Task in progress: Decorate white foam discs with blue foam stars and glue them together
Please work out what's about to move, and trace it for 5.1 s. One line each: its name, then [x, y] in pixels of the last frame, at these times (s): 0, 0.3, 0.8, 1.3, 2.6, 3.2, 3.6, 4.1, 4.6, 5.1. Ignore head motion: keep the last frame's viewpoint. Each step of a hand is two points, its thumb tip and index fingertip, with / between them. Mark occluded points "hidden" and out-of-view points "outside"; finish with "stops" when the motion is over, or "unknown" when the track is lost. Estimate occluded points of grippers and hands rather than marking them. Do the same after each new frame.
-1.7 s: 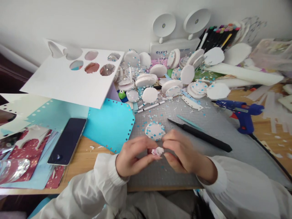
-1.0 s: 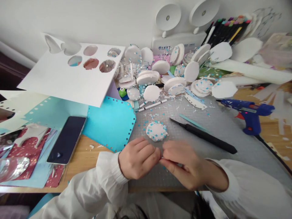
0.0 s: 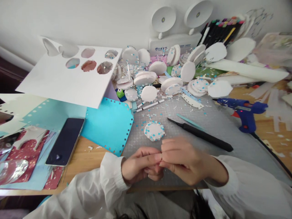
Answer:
small pink and white paper scrap: [161, 160] [160, 161] [161, 164] [164, 171] outside [167, 186] [167, 183] [161, 177] [162, 177] [150, 147]
left hand: [163, 157]/[156, 171] [161, 155]/[154, 170] [161, 157]/[156, 171] [163, 168]/[159, 181] outside [177, 204]/[158, 193] [167, 192]/[168, 194] [163, 189]/[162, 179] [156, 179]/[164, 179] [148, 150]/[151, 155]
right hand: [163, 163]/[168, 173] [164, 163]/[171, 173] [163, 168]/[166, 170] [173, 180]/[173, 180] outside [173, 195]/[170, 186] [175, 191]/[175, 196] [169, 184]/[165, 188] [169, 179]/[163, 184] [157, 152]/[152, 153]

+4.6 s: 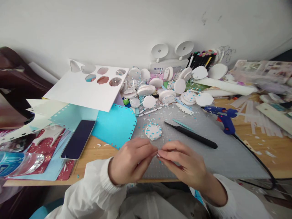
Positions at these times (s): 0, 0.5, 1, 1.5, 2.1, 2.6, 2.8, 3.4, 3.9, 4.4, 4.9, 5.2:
small pink and white paper scrap: [158, 154] [150, 140] [153, 146] [155, 141] [152, 140] [153, 140] [154, 142] [153, 144] [155, 137] [153, 141] [153, 142] [156, 144]
left hand: [154, 154]/[160, 156] [149, 142]/[151, 146] [153, 146]/[150, 152] [150, 138]/[151, 147] [151, 142]/[152, 147] [150, 141]/[151, 145] [150, 142]/[153, 145] [152, 142]/[149, 149] [150, 142]/[153, 141] [151, 142]/[154, 140] [151, 143]/[152, 145] [153, 144]/[155, 147]
right hand: [163, 158]/[158, 156] [156, 144]/[152, 143] [155, 148]/[154, 148] [157, 145]/[157, 142] [157, 143]/[153, 143] [155, 142]/[153, 141] [154, 145]/[153, 139] [155, 147]/[156, 146] [157, 138]/[157, 138] [155, 143]/[156, 143] [158, 145]/[156, 146] [162, 149]/[158, 149]

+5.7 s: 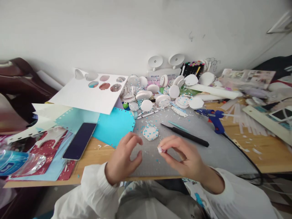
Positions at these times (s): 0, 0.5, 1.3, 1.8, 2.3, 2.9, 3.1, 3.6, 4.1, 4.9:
small pink and white paper scrap: [160, 149] [154, 156] [153, 155] [153, 158] [155, 158] [155, 152] [155, 152] [152, 149] [154, 150] [156, 153]
left hand: [141, 150]/[141, 152] [155, 160]/[154, 164] [149, 159]/[154, 161] [150, 161]/[153, 165] [152, 160]/[154, 164] [154, 155]/[156, 159] [154, 154]/[154, 158] [151, 151]/[152, 154] [152, 153]/[156, 157] [153, 156]/[157, 160]
right hand: [165, 154]/[163, 153] [161, 159]/[156, 161] [154, 159]/[155, 165] [154, 162]/[152, 168] [155, 162]/[154, 170] [155, 154]/[156, 163] [155, 153]/[156, 163] [154, 149]/[156, 157] [155, 147]/[157, 160] [156, 156]/[154, 162]

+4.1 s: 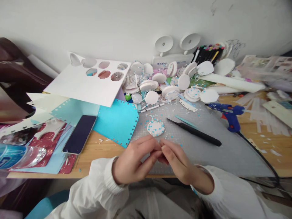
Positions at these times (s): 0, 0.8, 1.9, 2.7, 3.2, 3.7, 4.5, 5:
small pink and white paper scrap: [161, 151] [164, 154] [162, 153] hidden hidden hidden [162, 137] hidden
white foam disc stack with blue stars: [137, 68] [137, 68] [137, 68] [136, 62] [135, 58] [154, 58] [144, 96] hidden
left hand: [159, 154]/[165, 160] [161, 157]/[166, 164] [153, 132]/[152, 143] [139, 65]/[138, 63] [136, 55]/[135, 51] [140, 64]/[146, 63] [129, 107]/[137, 104] [141, 58]/[141, 53]
right hand: [162, 147]/[165, 161] [164, 158]/[161, 164] [165, 155]/[163, 159] unknown

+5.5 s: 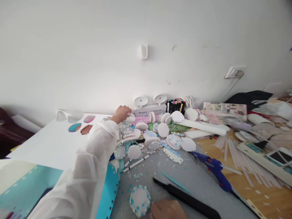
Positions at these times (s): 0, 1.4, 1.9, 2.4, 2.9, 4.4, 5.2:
foam disc with pink colored face: [130, 118] outside outside outside outside outside outside
left hand: [132, 114]/[132, 111] outside outside outside outside outside outside
right hand: [147, 218]/[155, 217] outside outside outside outside [188, 208]/[185, 196] outside

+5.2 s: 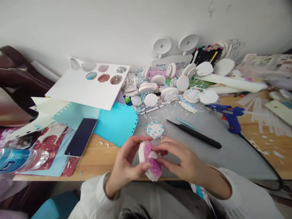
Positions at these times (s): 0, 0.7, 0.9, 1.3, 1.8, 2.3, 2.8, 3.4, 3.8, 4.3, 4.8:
foam disc with pink colored face: [150, 161] [151, 166] [150, 166] [135, 156] [149, 153] [150, 147] [152, 153] [154, 146] [154, 147] [153, 146] [152, 151]
pink and white tape strip: [153, 155] [155, 165] [154, 165] [169, 156] [163, 151] [160, 145] [157, 139] [158, 151] [161, 157] [161, 150] [160, 139]
left hand: [150, 164]/[148, 140] [155, 183]/[162, 149] [156, 183]/[162, 151] [135, 160]/[151, 142] [152, 150]/[154, 152] [163, 156]/[156, 162] [156, 143]/[152, 148] [160, 154]/[157, 155] [161, 158]/[160, 155] [157, 148]/[160, 143] [154, 142]/[161, 131]
right hand: [159, 161]/[153, 152] [160, 174]/[159, 180] [158, 172]/[161, 179] [175, 155]/[178, 170] [170, 151]/[173, 164] [164, 155]/[165, 162] [159, 144]/[154, 131] [160, 150]/[166, 159] [161, 156]/[168, 165] [163, 149]/[162, 151] [159, 143]/[160, 144]

